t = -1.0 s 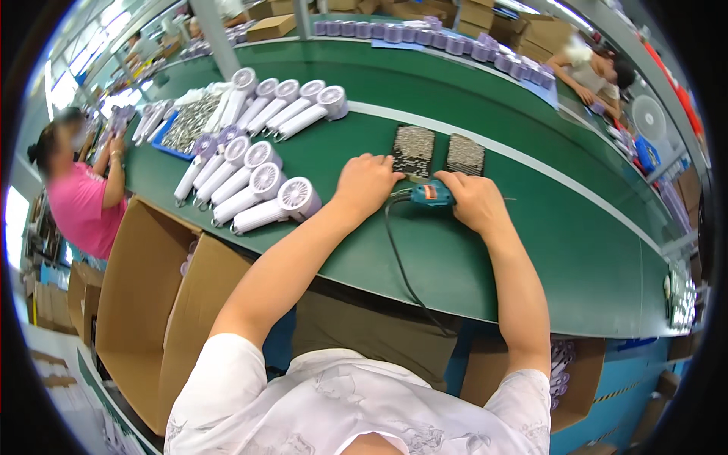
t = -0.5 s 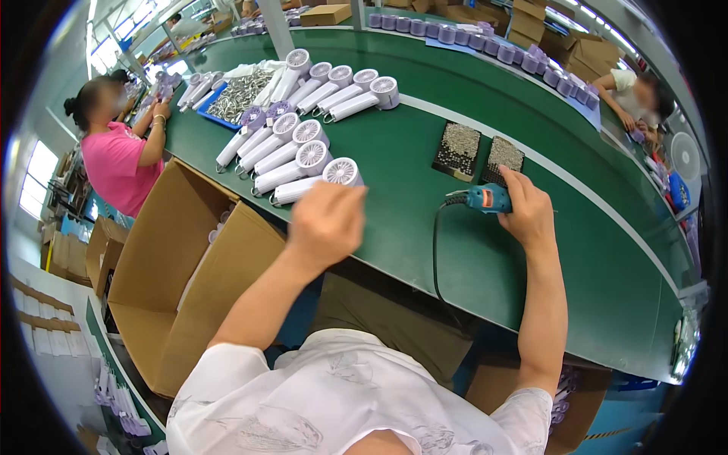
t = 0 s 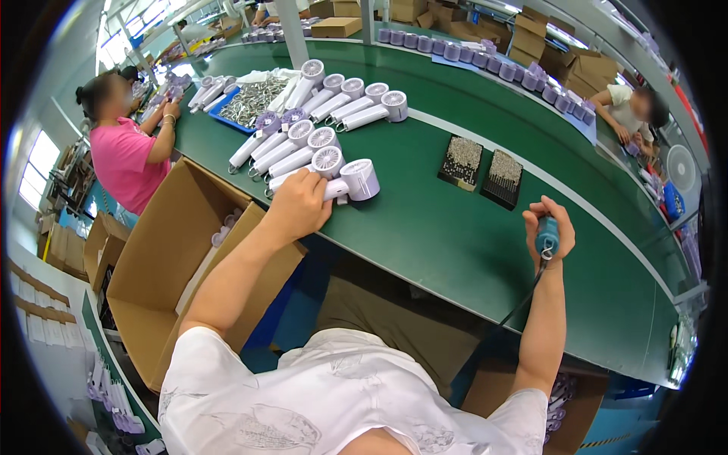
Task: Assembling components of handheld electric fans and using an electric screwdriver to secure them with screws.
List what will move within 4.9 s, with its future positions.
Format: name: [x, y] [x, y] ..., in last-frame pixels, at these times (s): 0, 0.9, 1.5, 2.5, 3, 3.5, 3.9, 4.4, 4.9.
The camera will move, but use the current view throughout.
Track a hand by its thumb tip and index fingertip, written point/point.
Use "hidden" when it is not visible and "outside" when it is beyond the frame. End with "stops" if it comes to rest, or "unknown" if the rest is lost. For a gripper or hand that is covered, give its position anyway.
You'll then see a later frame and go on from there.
white and lilac handheld fan: [336, 188] [448, 161] [458, 160] [429, 157] stops
teal corded electric screwdriver: [546, 230] [488, 254] [528, 239] [524, 137] [522, 141] [519, 140] [513, 137] [518, 136] [492, 138]
left hand: [328, 202]/[327, 185] [475, 175]/[468, 170] [484, 196]/[493, 185] [440, 170]/[438, 181] [440, 175]/[439, 184] [439, 177]/[437, 185] [437, 176]/[436, 184] [439, 172]/[437, 184] [442, 170]/[439, 183]
right hand: [524, 209]/[544, 196] [482, 223]/[496, 210] [487, 224]/[511, 203] [518, 118]/[511, 119] [514, 125]/[504, 124] [504, 127]/[500, 129] [490, 126]/[489, 130] [501, 123]/[499, 126] [511, 129]/[486, 125]

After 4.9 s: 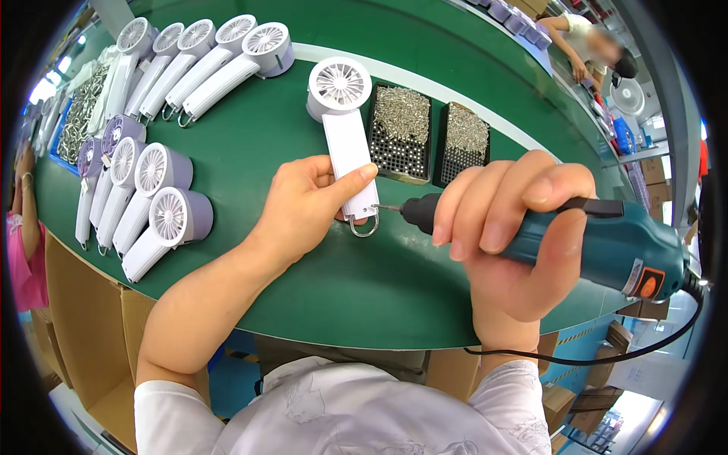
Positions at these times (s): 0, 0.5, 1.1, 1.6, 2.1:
white and lilac handheld fan: [346, 138] [347, 138] [348, 139] [342, 144] [329, 134]
teal corded electric screwdriver: [548, 237] [526, 242] [510, 250] [531, 253] [442, 131]
left hand: [373, 169]/[366, 180] [374, 168]/[368, 180] [376, 172]/[371, 180] [371, 173]/[362, 181] [358, 169]/[353, 169]
right hand: [594, 224]/[537, 189] [551, 235]/[494, 188] [466, 240]/[457, 217] [446, 246]/[450, 219] [424, 149]/[432, 158]

